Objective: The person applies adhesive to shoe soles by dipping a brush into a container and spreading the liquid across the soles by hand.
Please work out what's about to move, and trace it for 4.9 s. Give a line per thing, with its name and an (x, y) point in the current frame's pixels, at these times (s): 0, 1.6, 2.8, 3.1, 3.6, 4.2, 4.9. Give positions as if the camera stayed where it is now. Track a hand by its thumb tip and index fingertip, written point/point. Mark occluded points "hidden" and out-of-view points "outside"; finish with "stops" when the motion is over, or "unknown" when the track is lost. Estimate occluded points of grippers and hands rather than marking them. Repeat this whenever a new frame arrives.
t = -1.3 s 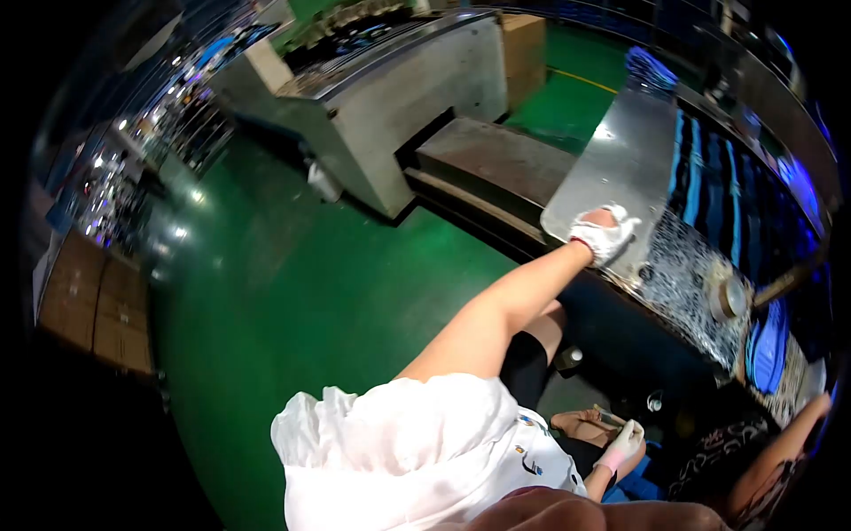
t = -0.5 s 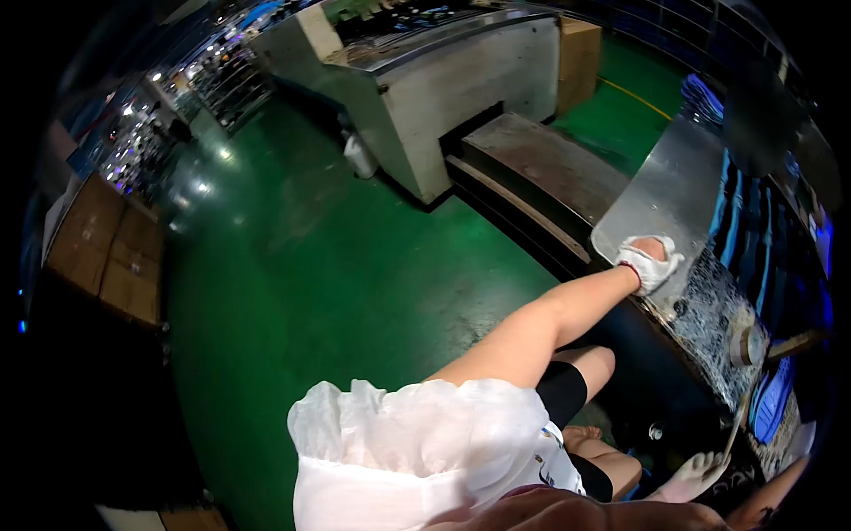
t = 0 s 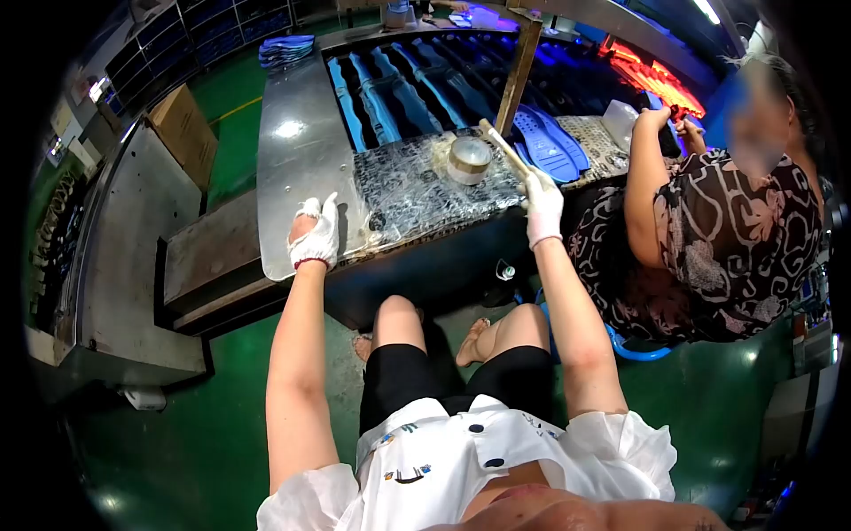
wooden glue brush: (507, 150) (477, 150) stops
left hand: (335, 198)/(321, 212) (337, 197)/(322, 209) (439, 306)/(452, 304) (415, 311)/(439, 321) (403, 320)/(420, 325) (388, 312)/(409, 318) (389, 316)/(401, 319)

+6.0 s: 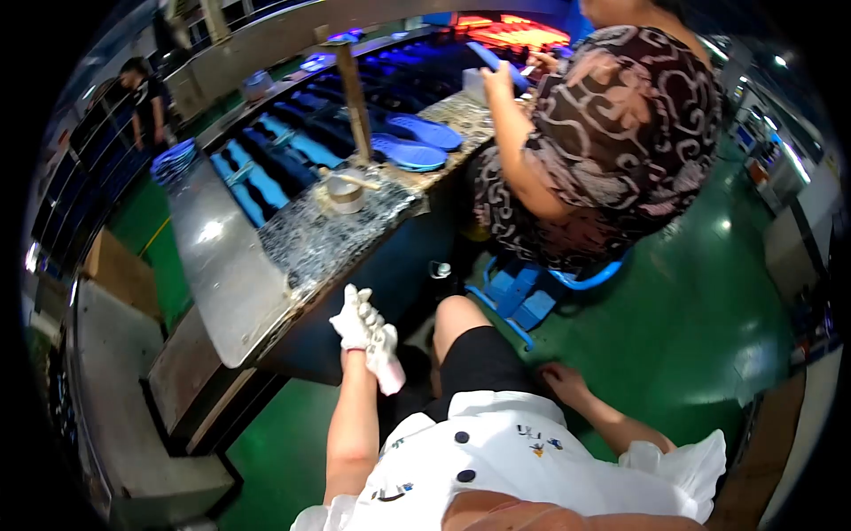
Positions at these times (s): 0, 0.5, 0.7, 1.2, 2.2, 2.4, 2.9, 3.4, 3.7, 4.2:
white tissue: hidden hidden hidden hidden hidden hidden (587, 357) (471, 322) (465, 327) (476, 327)
white glove with pink cuff: (386, 360) (408, 380) (410, 382) (408, 383) (418, 379) (417, 381) (417, 388) (441, 396) (445, 395) (440, 388)
left hand: (351, 288)/(369, 300) (405, 320)/(412, 338) (412, 323)/(416, 340) (413, 324)/(417, 343) (417, 327)/(423, 345) (416, 327)/(423, 344) (419, 319)/(424, 334) (464, 331)/(466, 316) (456, 327)/(461, 315) (452, 325)/(463, 318)
right hand: (540, 378)/(533, 379) (557, 421)/(549, 411) (544, 412)/(538, 398) (555, 411)/(552, 402) (553, 395)/(547, 365) (541, 393)/(540, 362) (591, 364)/(593, 366) (474, 334)/(492, 332) (468, 344)/(482, 340) (501, 306)/(499, 317)

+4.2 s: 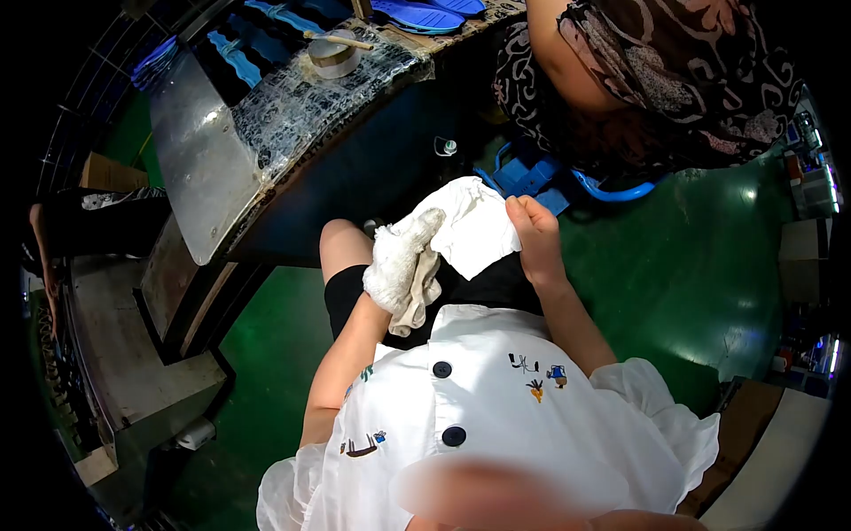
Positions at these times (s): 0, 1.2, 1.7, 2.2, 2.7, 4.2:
white tissue: (472, 226) (481, 236) (477, 238) (475, 238) (463, 240) (437, 229)
white glove with pink cuff: (418, 299) (407, 298) (413, 290) (410, 280) (406, 285) (413, 304)
left hand: (441, 220)/(457, 212) (445, 237)/(438, 197) (428, 215)/(429, 211) (412, 204)/(425, 203) (407, 218)/(414, 204) (432, 243)/(438, 223)
right hand: (508, 203)/(504, 217) (493, 206)/(499, 213) (503, 202)/(489, 207) (502, 204)/(489, 208) (486, 216)/(477, 212) (451, 260)/(451, 247)

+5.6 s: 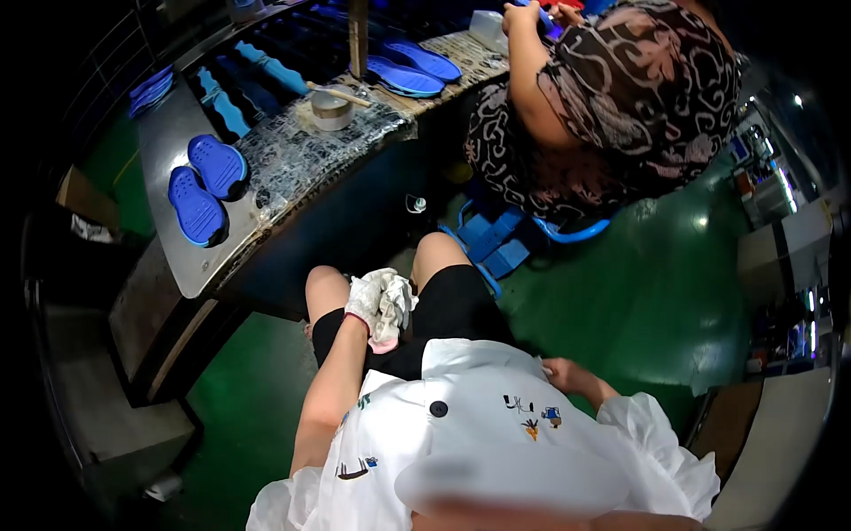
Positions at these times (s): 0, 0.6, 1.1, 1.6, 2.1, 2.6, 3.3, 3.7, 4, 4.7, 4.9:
white tissue: (394, 297) (391, 302) (396, 300) (392, 297) (391, 300) (387, 282) (502, 299) (535, 355) (517, 341) hidden hidden
white glove with pink cuff: (384, 335) (386, 338) (385, 337) (384, 337) (390, 334) (385, 335) (404, 325) (384, 330) (388, 331) (383, 322) (369, 321)
left hand: (387, 278)/(393, 271) (387, 277)/(390, 273) (384, 278)/(388, 273) (391, 282)/(400, 296) (389, 283)/(394, 288) (379, 263)/(391, 268) (410, 264)/(417, 263) (386, 277)/(393, 277) (388, 274)/(392, 279) (364, 263)/(372, 271) (327, 255)/(345, 261)
right hand: (540, 374)/(533, 368) (529, 363)/(525, 352) (530, 353)/(528, 346) (517, 331)/(505, 323) (518, 329)/(513, 322) (521, 352)/(505, 335) (508, 295)/(506, 294) (538, 382)/(533, 373) (521, 357)/(521, 352) (521, 341)/(511, 321) (531, 336)/(512, 316)

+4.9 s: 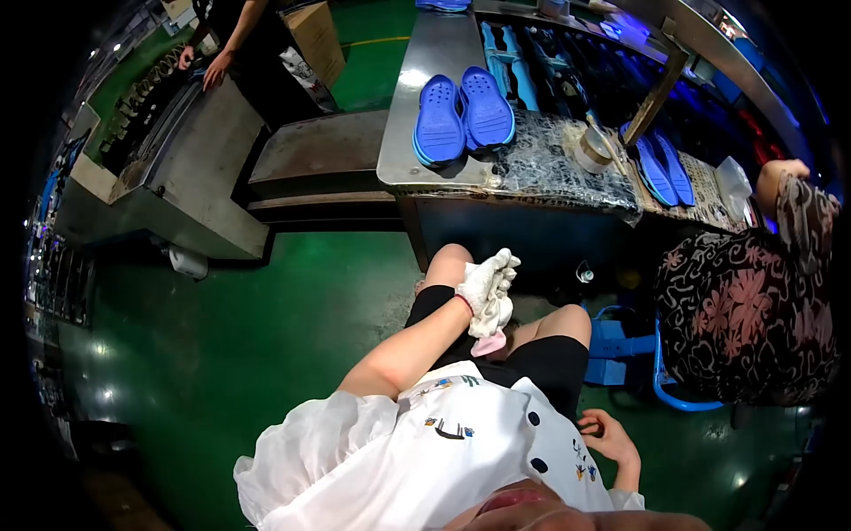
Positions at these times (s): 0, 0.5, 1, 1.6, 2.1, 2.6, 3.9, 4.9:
wooden glue brush: (606, 141) (606, 141) (606, 141) (606, 141) (606, 141) (606, 141) (606, 141) (644, 139)
white glove with pink cuff: (492, 325) (487, 334) (486, 335) (519, 299) (537, 304) (480, 262) (482, 277) (484, 288)
blue shoe sole: (439, 119) (439, 119) (439, 119) (439, 119) (439, 119) (439, 119) (478, 239) (477, 248)
left hand: (509, 253)/(516, 268) (504, 281)/(504, 292) (505, 282)/(507, 290) (510, 219)/(531, 229) (535, 254)/(548, 272) (482, 226)/(486, 221) (493, 230)/(500, 230) (497, 249)/(501, 242)
right hand: (579, 442)/(581, 417) (568, 409)/(580, 383) (571, 444)/(577, 423) (521, 334)/(542, 298) (543, 314)/(546, 309) (555, 243)/(551, 240) (614, 184)/(631, 163) (670, 144)/(664, 141)

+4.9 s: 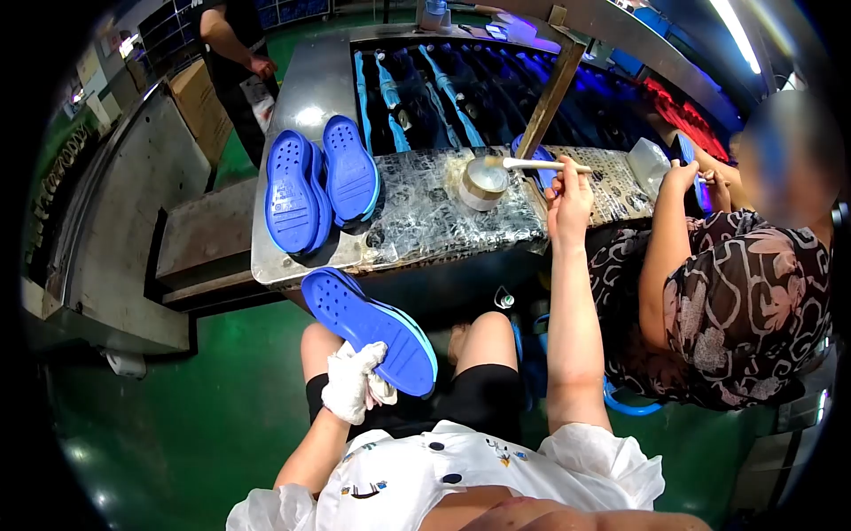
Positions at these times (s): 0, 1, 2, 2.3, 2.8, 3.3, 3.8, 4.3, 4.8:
wooden glue brush: (536, 165) (522, 157) (465, 371) (472, 359) (477, 357) (479, 361) (476, 365) (489, 349) (509, 348)
blue shoe sole: (370, 331) (330, 288) (344, 244) (344, 242) (333, 245) (322, 248) (324, 253) (324, 253) (461, 270)
left hand: (382, 345)/(386, 332) (349, 313)/(342, 301) (381, 304)/(367, 289) (382, 297)/(368, 284) (385, 299)/(367, 287) (389, 299)/(370, 287) (390, 303)/(372, 291) (391, 303)/(372, 292) (494, 292)/(484, 275)
right hand: (568, 164)/(562, 160) (536, 152)/(540, 151) (468, 370)/(479, 371) (476, 356)/(486, 357) (485, 355)/(492, 355) (485, 358)/(493, 359) (478, 367)/(490, 370) (490, 354)/(501, 354) (510, 335)/(506, 339)

